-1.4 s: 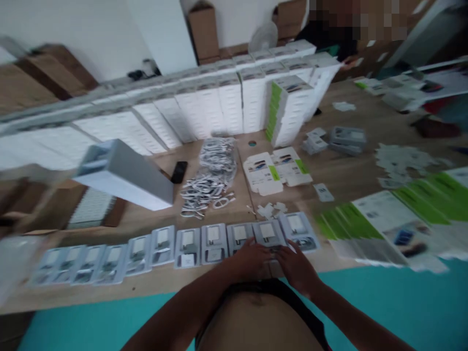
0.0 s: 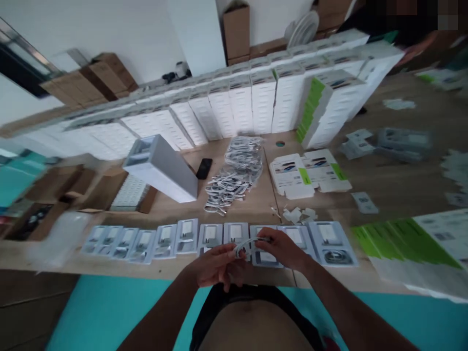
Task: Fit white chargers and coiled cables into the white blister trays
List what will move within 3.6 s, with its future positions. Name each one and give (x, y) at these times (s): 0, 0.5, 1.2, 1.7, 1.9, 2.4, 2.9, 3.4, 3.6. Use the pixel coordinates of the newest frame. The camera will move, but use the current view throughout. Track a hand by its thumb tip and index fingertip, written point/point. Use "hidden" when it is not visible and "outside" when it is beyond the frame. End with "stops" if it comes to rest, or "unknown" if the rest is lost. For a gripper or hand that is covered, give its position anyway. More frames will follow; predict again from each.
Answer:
coiled white cable: (245, 248) (241, 247) (208, 246) (203, 241) (206, 240) (215, 235) (214, 228) (225, 247) (241, 261)
left hand: (238, 253)/(244, 257) (236, 240)/(229, 254) (207, 244)/(215, 246) (207, 244)/(214, 233) (209, 240)/(217, 242) (211, 232)/(219, 229) (213, 228)/(221, 227) (223, 247)/(231, 247) (237, 262)/(246, 260)
right hand: (256, 242)/(258, 244) (257, 244)/(257, 248) (220, 251)/(220, 251) (221, 242)/(220, 233) (221, 240)/(219, 233) (227, 236)/(228, 238) (220, 227)/(223, 231) (233, 250)/(233, 248) (252, 265)/(250, 259)

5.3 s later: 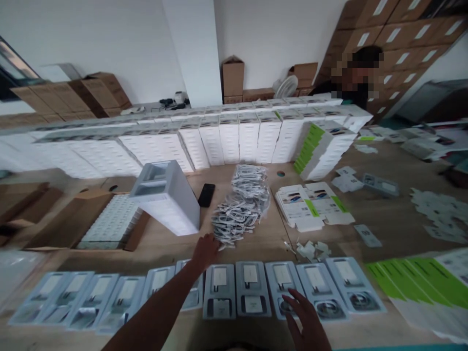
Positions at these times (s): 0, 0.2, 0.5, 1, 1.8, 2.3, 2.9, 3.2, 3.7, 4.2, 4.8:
coiled white cable: (222, 244) (218, 239) (246, 261) (247, 293) (251, 300) (242, 294) (246, 282) (245, 283) (240, 282) (240, 289) (241, 298)
left hand: (218, 246)/(218, 246) (218, 237)/(219, 243) (239, 268)/(237, 273) (244, 297)/(243, 297) (244, 287)/(244, 304) (238, 280)/(244, 290) (237, 285)/(237, 289) (244, 288)/(243, 280) (232, 281)/(238, 282) (235, 286)/(237, 291) (236, 296)/(243, 295)
right hand: (288, 310)/(283, 295) (283, 300)/(278, 288) (269, 263)/(268, 249) (262, 283)/(258, 279) (265, 292)/(264, 297) (250, 289)/(249, 292) (260, 277)/(257, 260) (257, 278)/(252, 278) (252, 281)/(253, 287) (247, 286)/(250, 290) (248, 300)/(249, 289)

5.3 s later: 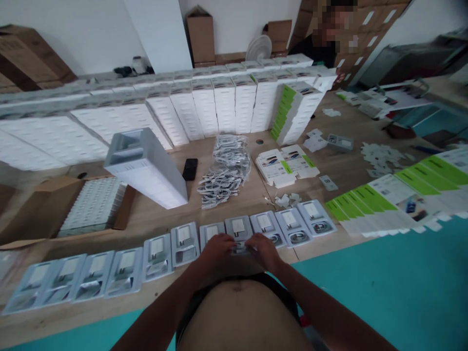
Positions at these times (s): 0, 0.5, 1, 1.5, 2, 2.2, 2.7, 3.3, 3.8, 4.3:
coiled white cable: hidden hidden (212, 201) (212, 205) (218, 211) (222, 215) (227, 229) (233, 225) stops
left hand: (232, 251)/(238, 247) (236, 259)/(242, 256) (207, 205)/(209, 198) (201, 203)/(204, 201) unknown
right hand: (248, 247)/(246, 247) (248, 256)/(243, 251) (258, 251)/(253, 244) (250, 237)/(245, 232) (237, 219)/(233, 207) (232, 213)/(227, 209) (237, 228)/(236, 232) (238, 223)/(236, 225) (239, 226)/(237, 227) (241, 227)/(242, 226)

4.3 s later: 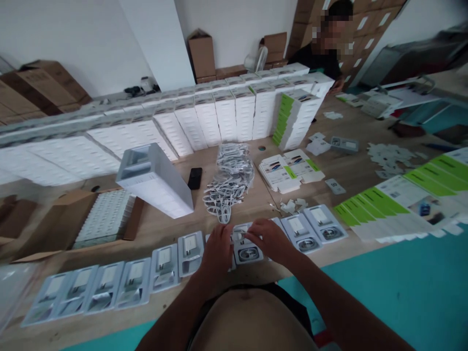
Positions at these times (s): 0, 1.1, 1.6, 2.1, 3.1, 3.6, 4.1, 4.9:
coiled white cable: (240, 235) (223, 257) (219, 257) (247, 249) (223, 257) (221, 259) stops
left hand: (232, 244)/(235, 228) (218, 260)/(222, 262) (210, 261)/(215, 261) (217, 266)/(219, 259) (214, 265)/(220, 257) (213, 273)/(218, 265) (198, 269)/(206, 263) (215, 215)/(213, 207)
right hand: (246, 234)/(247, 233) (222, 255)/(223, 257) (222, 259)/(221, 256) (251, 248)/(250, 245) (232, 263)/(232, 265) (224, 270)/(221, 268) (229, 212)/(231, 209) (230, 201)/(228, 201)

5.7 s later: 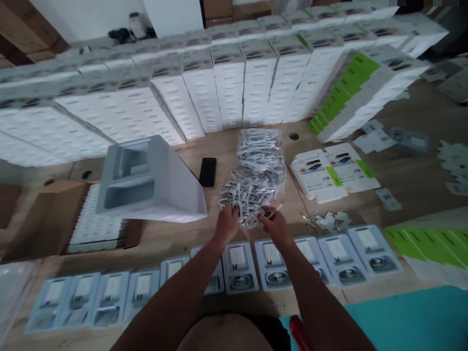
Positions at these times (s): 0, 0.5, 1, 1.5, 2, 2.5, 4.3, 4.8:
coiled white cable: (268, 214) (275, 231) (231, 279) (217, 304) (207, 306) (204, 301) (195, 307) (196, 297)
left hand: (241, 210)/(242, 211) (240, 206)/(238, 201) (216, 310)/(227, 287) (202, 310)/(204, 316) (202, 292)/(208, 298) (195, 308)/(203, 286) (190, 315)/(192, 317) (186, 309)/(192, 286)
right hand: (258, 217)/(261, 210) (283, 231)/(284, 221) (237, 282)/(233, 258) (230, 288)/(226, 269) (212, 297)/(214, 299) (226, 293)/(226, 278) (201, 311)/(206, 298) (209, 293)/(207, 288)

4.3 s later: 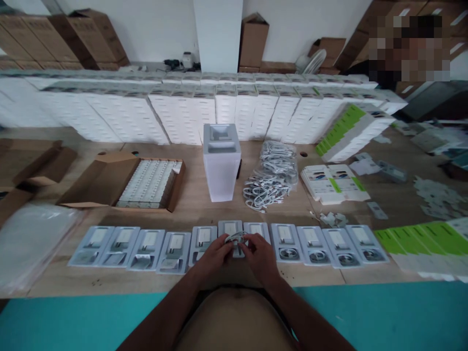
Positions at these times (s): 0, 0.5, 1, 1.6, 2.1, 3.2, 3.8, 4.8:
coiled white cable: (236, 241) (232, 242) (231, 251) stops
coiled white cable: hidden hidden hidden hidden hidden hidden (261, 200) (186, 236)
left hand: (234, 243)/(233, 248) (224, 249)/(228, 235) (221, 259)/(229, 247) (226, 260)/(228, 259) (227, 261)/(229, 259) (225, 258)/(226, 256) (216, 244)/(219, 245) (172, 247)/(177, 250)
right hand: (242, 242)/(243, 238) (242, 239)/(240, 239) (239, 255)/(237, 255) (238, 259)/(241, 261) (237, 262)/(234, 259) (240, 243)/(236, 243) (267, 198)/(261, 197) (232, 212)/(239, 210)

